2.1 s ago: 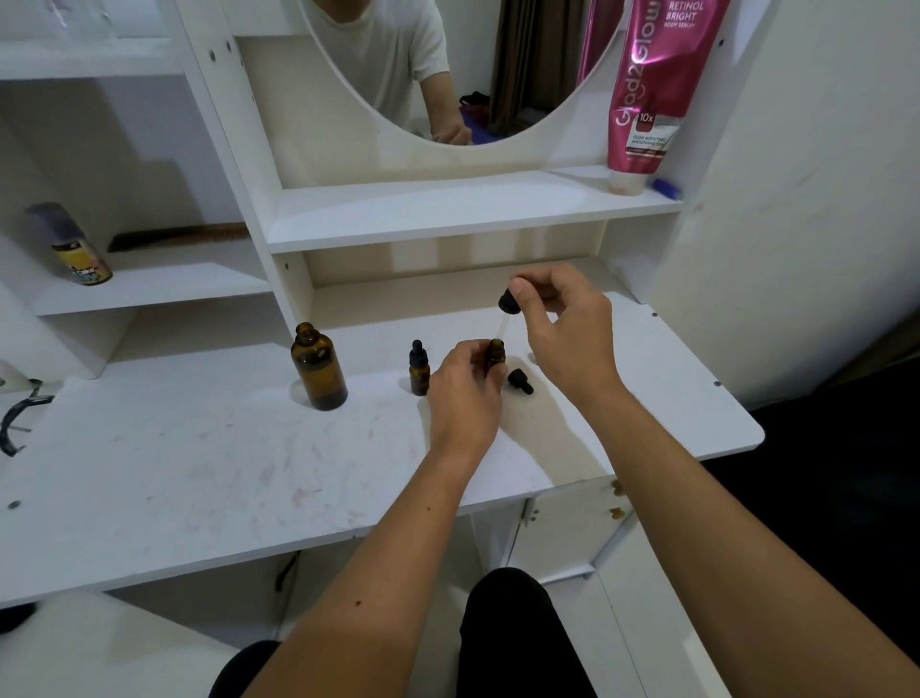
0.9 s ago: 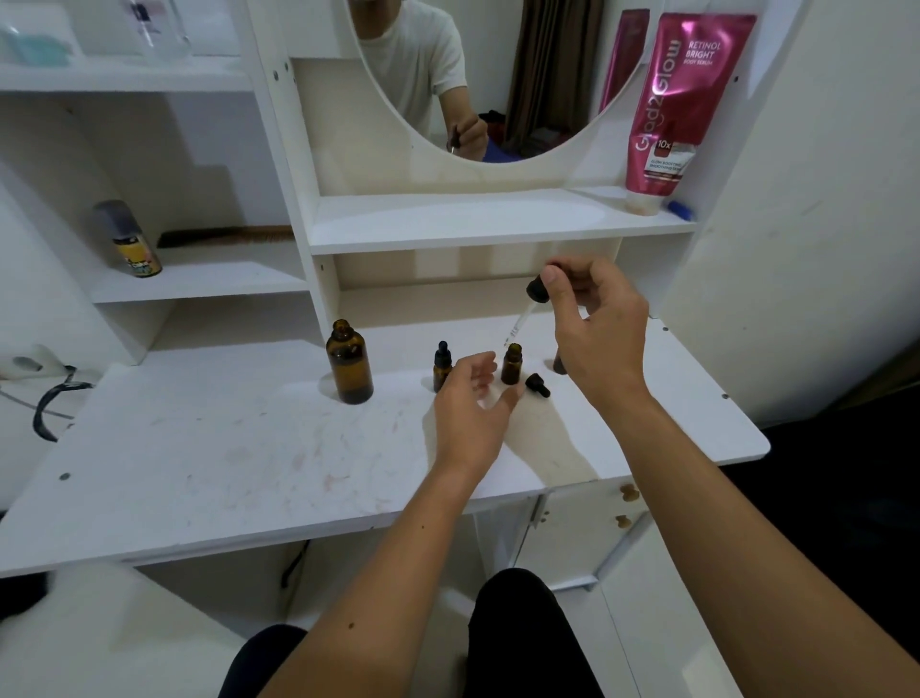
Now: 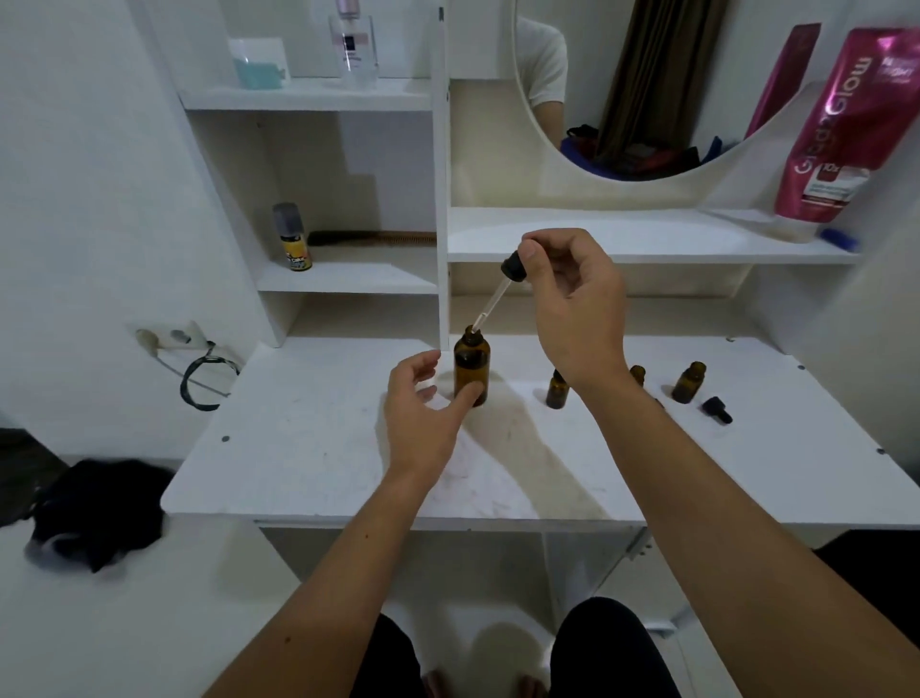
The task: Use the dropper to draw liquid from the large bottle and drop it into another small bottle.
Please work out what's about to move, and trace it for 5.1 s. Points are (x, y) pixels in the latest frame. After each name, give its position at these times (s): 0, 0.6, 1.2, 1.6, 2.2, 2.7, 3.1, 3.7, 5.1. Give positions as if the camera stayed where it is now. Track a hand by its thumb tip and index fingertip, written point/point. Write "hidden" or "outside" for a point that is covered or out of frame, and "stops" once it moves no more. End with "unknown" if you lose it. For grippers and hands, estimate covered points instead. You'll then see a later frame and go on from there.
large glass dropper with black cap: (513, 268) (474, 323) (474, 331) (481, 298) (545, 291) (681, 317) (709, 321) (671, 332) (680, 301)
left hand: (477, 382)/(437, 352) (485, 379)/(458, 351) (483, 380)/(458, 352) (485, 380)/(460, 353) (496, 391)/(457, 372) (619, 420)/(595, 388) (654, 406)/(615, 363) (637, 392)/(633, 376) (628, 417)/(601, 378)
right hand: (531, 250)/(527, 244) (480, 303)/(475, 300) (480, 310)/(479, 311) (487, 279)/(486, 275) (560, 272)/(559, 265) (704, 302)/(700, 296) (730, 306)/(727, 302) (685, 318)/(681, 328) (704, 280)/(702, 275)

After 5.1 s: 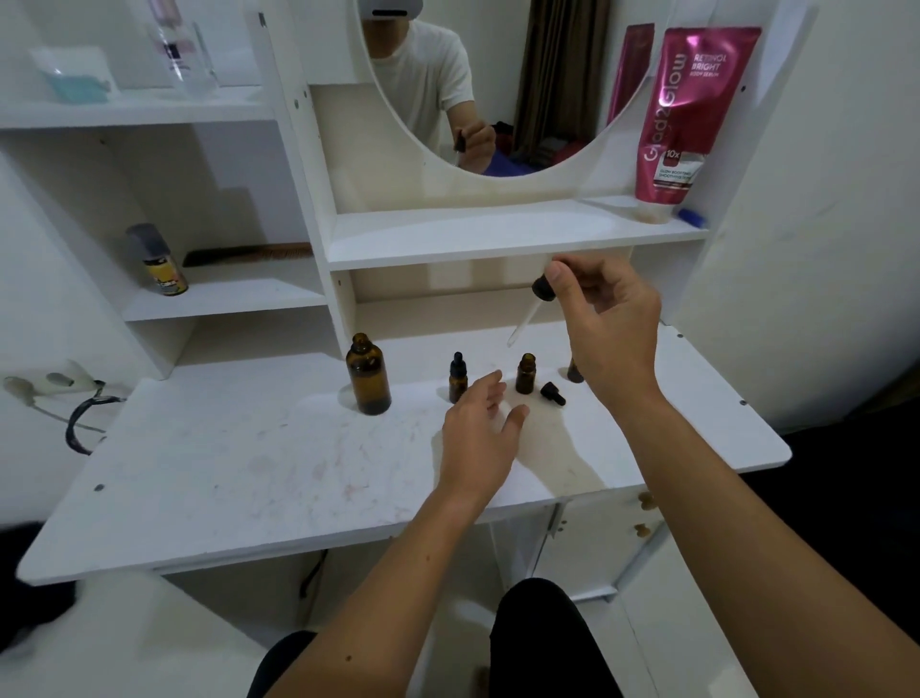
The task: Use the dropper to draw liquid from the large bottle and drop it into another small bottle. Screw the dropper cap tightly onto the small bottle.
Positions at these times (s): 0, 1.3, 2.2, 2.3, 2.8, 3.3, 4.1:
large glass dropper with black cap: (543, 289) (362, 313) (360, 334) stops
small black dropper cap: (553, 393) (553, 393) (552, 391) (552, 391) (551, 390) (583, 354) (537, 345)
left hand: (523, 404)/(497, 369) (375, 390)/(347, 368) (395, 397)/(358, 382) (422, 401)/(389, 384) (531, 403)/(507, 365) (534, 375)/(524, 356) (530, 377)/(523, 360)
right hand: (558, 268)/(558, 263) (361, 295)/(362, 288) (453, 343)/(456, 326) (498, 363)/(502, 345) (549, 396)/(562, 388) (583, 365)/(587, 348) (541, 349)/(529, 334)

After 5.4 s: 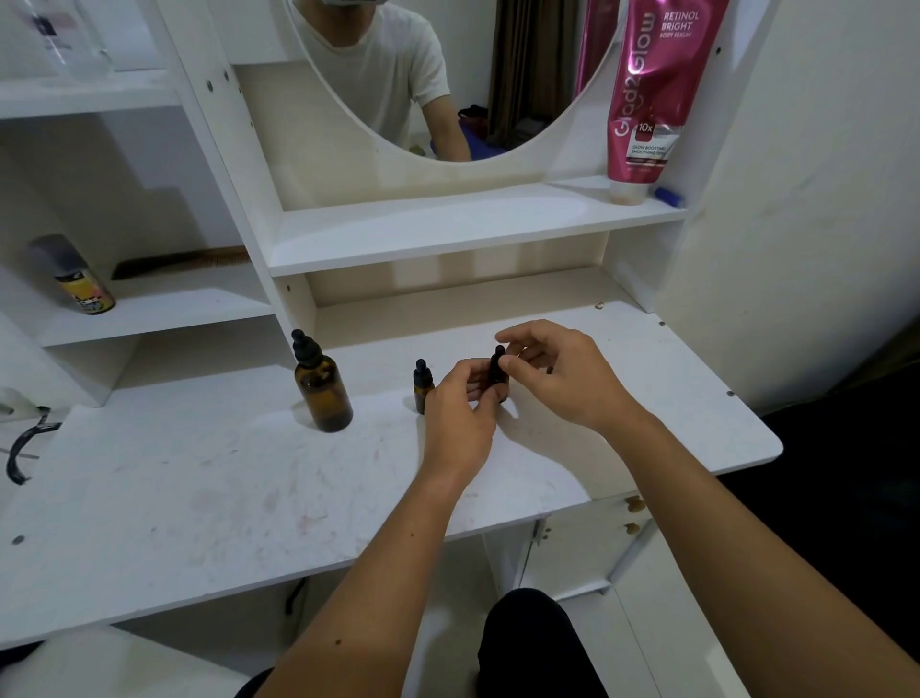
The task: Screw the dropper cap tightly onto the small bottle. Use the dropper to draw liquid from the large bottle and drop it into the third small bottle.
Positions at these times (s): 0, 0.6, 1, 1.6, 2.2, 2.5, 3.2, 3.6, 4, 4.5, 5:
large glass dropper with black cap: (305, 348) (305, 348) (305, 348) (305, 348) (305, 348) (305, 348) (305, 348) (305, 348) (308, 350) (310, 351) (308, 301)
left hand: (496, 384)/(496, 364) (496, 384)/(494, 366) (493, 383)/(493, 366) (494, 384)/(492, 365) (487, 388)/(491, 367) (492, 384)/(489, 363) (456, 443)/(440, 419) (341, 418)/(304, 401) (333, 401)/(300, 375) stops
right hand: (505, 360)/(500, 342) (499, 362)/(500, 344) (497, 365)/(493, 352) (504, 365)/(494, 351) (489, 365)/(503, 358) (491, 371)/(500, 355) (447, 361)/(458, 335) (327, 345)/(329, 316) (308, 338)/(296, 335) (310, 334)/(311, 340) (316, 287)/(307, 275)

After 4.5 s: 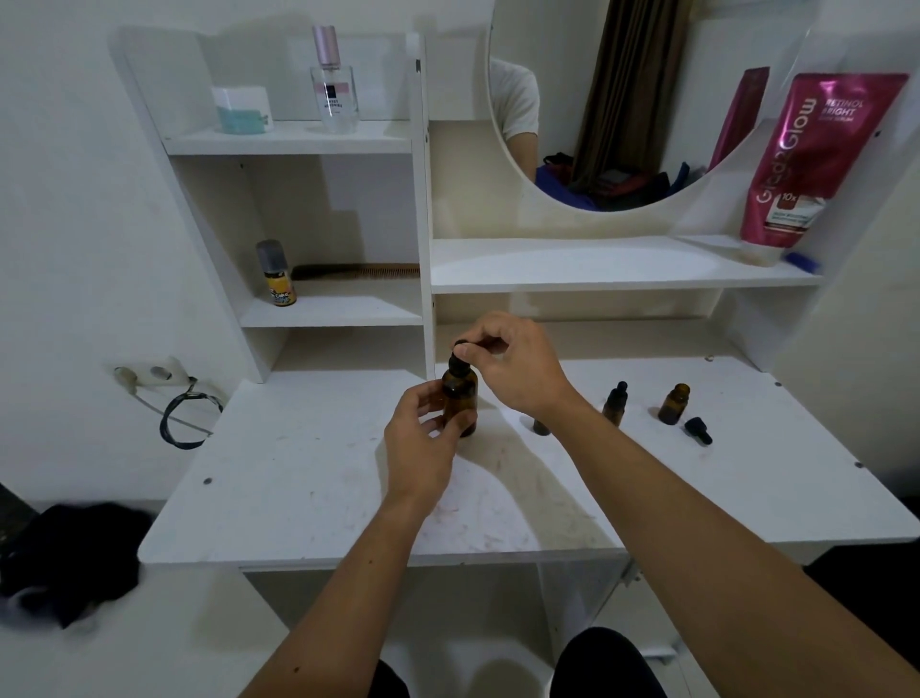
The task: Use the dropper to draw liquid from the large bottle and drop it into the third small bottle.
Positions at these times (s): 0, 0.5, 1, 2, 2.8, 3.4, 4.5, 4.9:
large glass dropper with black cap: (460, 361) (479, 318) (523, 288) (760, 341) (718, 356) (715, 357) (633, 304) (510, 299)
left hand: (467, 409)/(443, 382) (469, 411)/(445, 383) (476, 418)/(438, 390) (699, 424)/(658, 385) (676, 409)/(678, 393) (676, 409)/(677, 393) (588, 463)/(582, 436) (464, 423)/(430, 402)
right hand: (462, 347)/(463, 352) (488, 307)/(481, 296) (537, 277)/(532, 266) (776, 335)/(773, 326) (727, 347)/(726, 352) (726, 348)/(724, 352) (650, 289)/(646, 282) (522, 283)/(519, 275)

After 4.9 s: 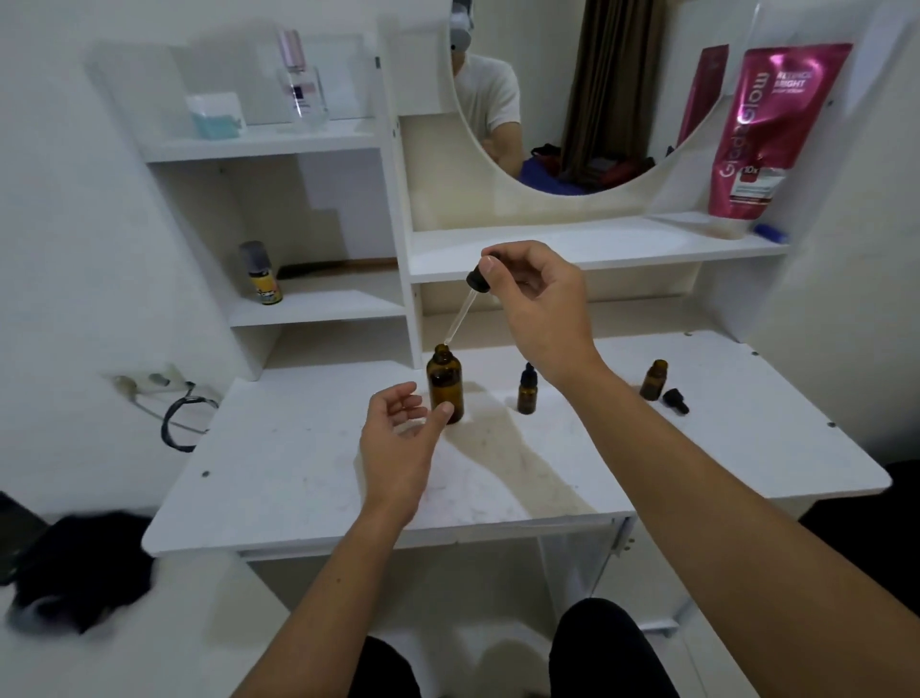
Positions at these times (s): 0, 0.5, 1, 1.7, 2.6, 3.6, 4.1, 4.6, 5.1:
large glass dropper with black cap: (479, 281) (439, 326) (441, 348) (446, 301) (664, 309) (689, 328) (682, 334) (687, 320) (685, 306)
left hand: (446, 404)/(413, 386) (453, 395)/(431, 370) (452, 396)/(430, 368) (456, 395)/(431, 370) (624, 427)/(593, 399) (660, 380)/(653, 366) (658, 380)/(654, 366) (657, 379)/(653, 364) (656, 397)/(630, 365)
right hand: (489, 264)/(487, 257) (440, 314)/(439, 308) (440, 331)/(443, 335) (446, 284)/(455, 285) (675, 290)/(678, 290) (695, 315)/(697, 321) (690, 324)/(687, 328) (694, 311)/(697, 307) (693, 295)/(700, 286)

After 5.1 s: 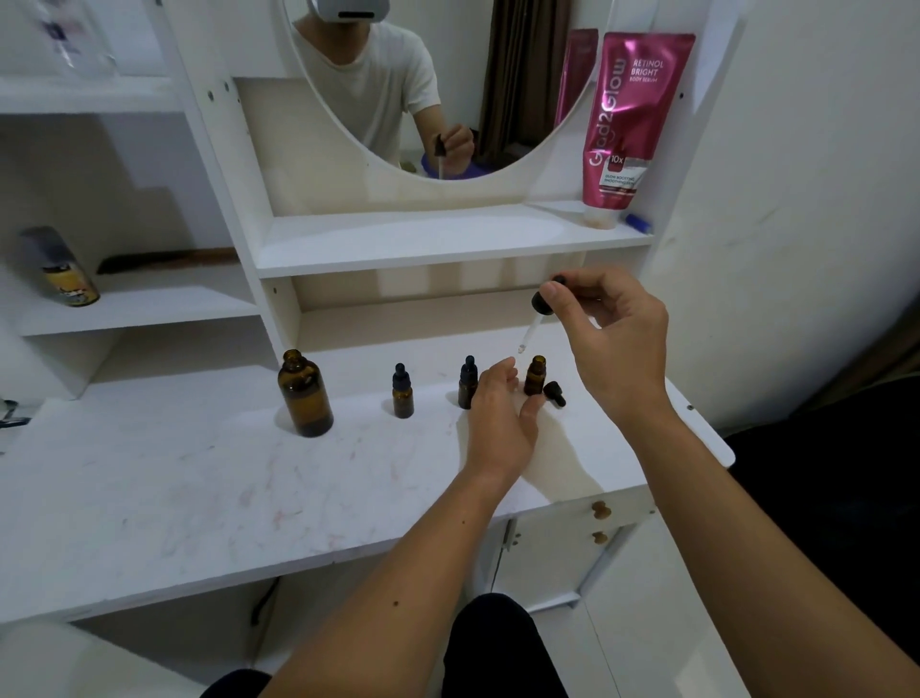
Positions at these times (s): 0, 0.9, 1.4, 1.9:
large glass dropper with black cap: (543, 302) (309, 289) (279, 335) (288, 355)
left hand: (534, 392)/(510, 360) (301, 423)/(263, 406) (323, 406)/(293, 380) (320, 408)/(291, 379)
right hand: (550, 290)/(557, 281) (316, 274)/(326, 265) (276, 323)/(284, 315) (288, 337)/(288, 339)

